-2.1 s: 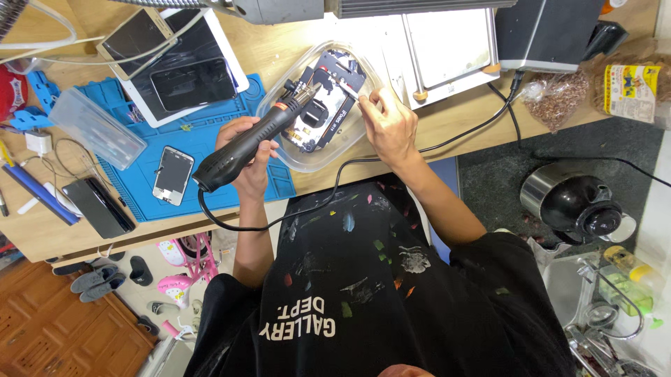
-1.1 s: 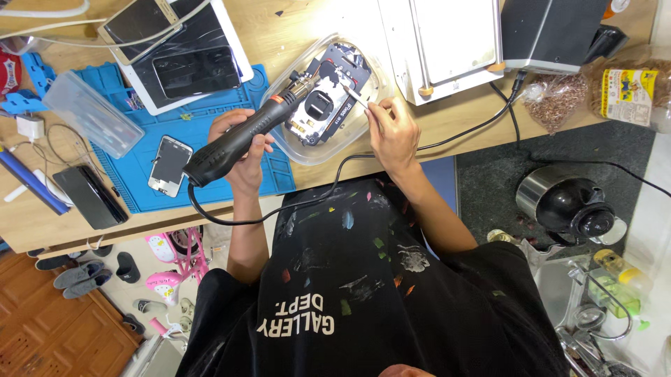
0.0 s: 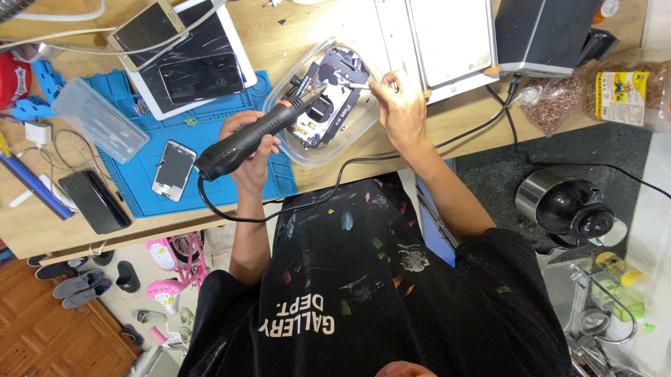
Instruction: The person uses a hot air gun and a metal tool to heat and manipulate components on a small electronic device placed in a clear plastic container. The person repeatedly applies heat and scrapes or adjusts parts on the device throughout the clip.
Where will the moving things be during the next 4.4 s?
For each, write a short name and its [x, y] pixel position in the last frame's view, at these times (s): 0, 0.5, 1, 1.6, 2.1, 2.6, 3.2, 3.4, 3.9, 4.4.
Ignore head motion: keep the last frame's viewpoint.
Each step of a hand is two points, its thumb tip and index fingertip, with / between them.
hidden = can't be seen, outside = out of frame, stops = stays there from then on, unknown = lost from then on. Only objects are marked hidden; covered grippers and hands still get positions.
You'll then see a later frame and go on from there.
black hot air gun: [252, 136] [250, 136] [248, 138] [247, 140] [250, 139] [249, 144] [245, 154] [242, 157] [244, 157] [249, 166]
thin metal scraper tool: [363, 87] [362, 90] [362, 89] [368, 93] [377, 88] [389, 91] [359, 116] [357, 116] [347, 120] [347, 122]
left hand: [270, 134]/[251, 118] [268, 134]/[249, 119] [267, 136]/[249, 121] [271, 135]/[252, 119] [274, 135]/[255, 120] [272, 139]/[255, 121] [269, 148]/[250, 130] [265, 151]/[246, 134] [266, 150]/[247, 134] [274, 162]/[254, 146]
right hand: [377, 93]/[370, 84] [372, 94]/[370, 86] [375, 95]/[375, 86] [375, 99]/[375, 90] [388, 99]/[388, 91] [395, 101]/[397, 92] [373, 118]/[369, 110] [371, 118]/[368, 110] [359, 124]/[356, 117] [360, 125]/[356, 118]

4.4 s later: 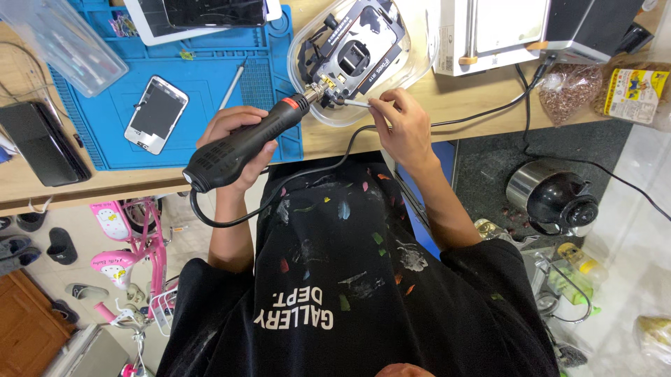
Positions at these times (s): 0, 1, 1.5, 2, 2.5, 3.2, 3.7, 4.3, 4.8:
right hand: [372, 109]/[371, 101] [368, 108]/[366, 99] [369, 111]/[368, 103] [372, 114]/[370, 106] [367, 111]/[367, 105] [365, 114]/[361, 107] [365, 115]/[364, 109] [370, 119]/[369, 113] [371, 122]/[368, 115]

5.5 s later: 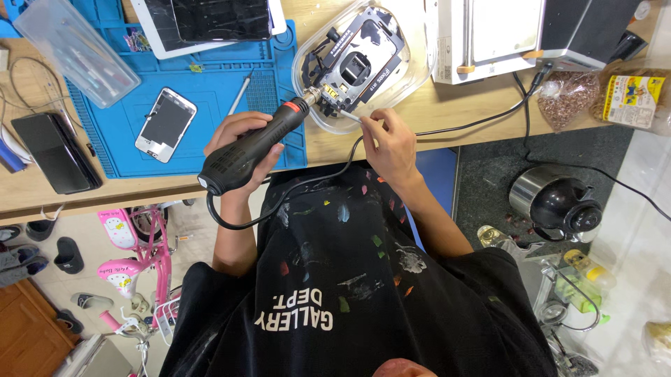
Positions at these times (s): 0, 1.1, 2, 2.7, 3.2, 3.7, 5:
black hot air gun: [255, 145] [253, 146] [233, 152] [238, 149] [239, 147] [239, 146] [248, 143]
thin metal scraper tool: [353, 117] [361, 112] [355, 103] [349, 86] [366, 77] [361, 96] [350, 110]
left hand: [285, 143]/[262, 123] [283, 145]/[262, 126] [263, 148]/[237, 130] [267, 145]/[243, 126] [268, 145]/[244, 126] [269, 145]/[246, 125] [278, 141]/[255, 121]
right hand: [363, 125]/[362, 117] [373, 117]/[370, 111] [368, 110]/[368, 102] [355, 94]/[358, 88] [375, 86]/[376, 79] [370, 106]/[372, 101] [359, 119]/[360, 114]

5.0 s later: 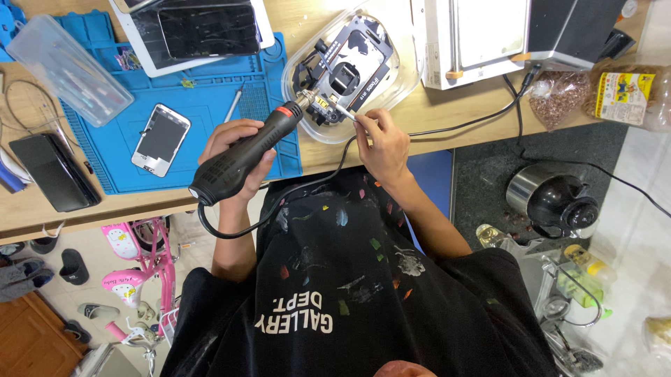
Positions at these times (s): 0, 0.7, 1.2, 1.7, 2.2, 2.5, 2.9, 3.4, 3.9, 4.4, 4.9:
black hot air gun: [247, 151] [248, 152] [248, 151] [268, 142] [275, 126] [275, 124] [275, 120] [271, 116] [246, 105] [244, 100] [248, 94]
thin metal scraper tool: [347, 114] [347, 115] [359, 110] [384, 94] [378, 85] [377, 84] [381, 76] [373, 76] [371, 69] stops
left hand: [277, 148]/[254, 130] [278, 149]/[256, 130] [278, 150]/[256, 130] [299, 142]/[279, 121] [306, 125]/[284, 103] [306, 124]/[285, 103] [305, 123]/[284, 100] [301, 117]/[279, 96] [273, 106]/[249, 82] [270, 98]/[249, 76] [273, 95]/[250, 73]
right hand: [356, 123]/[358, 118] [355, 124]/[356, 118] [366, 120]/[369, 115] [386, 101]/[390, 94] [385, 98]/[388, 93] [385, 96]/[388, 90] [391, 85]/[393, 78] [379, 88]/[383, 80] [381, 81]/[383, 68] stops

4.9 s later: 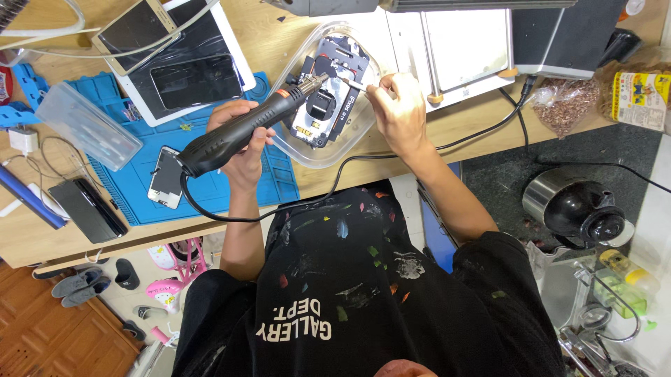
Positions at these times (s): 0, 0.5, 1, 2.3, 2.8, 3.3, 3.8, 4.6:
thin metal scraper tool: [359, 87] [358, 82] [360, 80] [354, 73] [356, 79] [355, 80] [363, 81] [369, 69]
right hand: [369, 96]/[369, 88] [379, 95]/[367, 82] [374, 89]/[370, 80] [371, 80]/[362, 71] [365, 81]/[374, 78] [367, 83]/[375, 80] [369, 89]/[377, 84] [379, 74]/[385, 69]

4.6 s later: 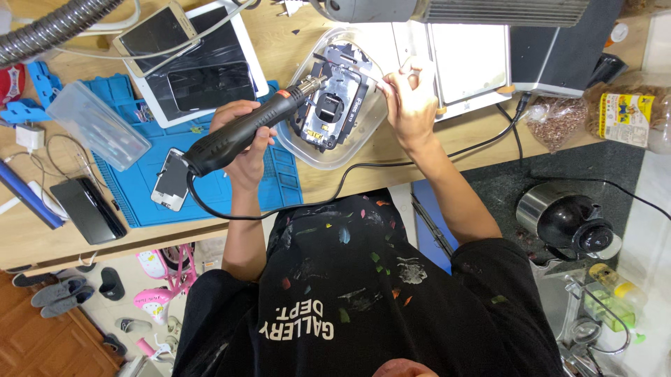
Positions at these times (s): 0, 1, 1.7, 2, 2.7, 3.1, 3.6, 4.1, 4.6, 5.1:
thin metal scraper tool: [373, 78] [359, 85] [361, 85] [358, 85] [357, 79] [357, 79] [358, 76] [353, 62] [346, 64] [343, 67]
right hand: [383, 83]/[388, 78] [369, 91]/[377, 88] [370, 90]/[378, 85] [365, 92]/[372, 86] [365, 84]/[371, 78] [365, 84]/[372, 77] [368, 82]/[370, 75] [367, 60]/[371, 54] [358, 66]/[360, 65] [351, 69]/[353, 61]

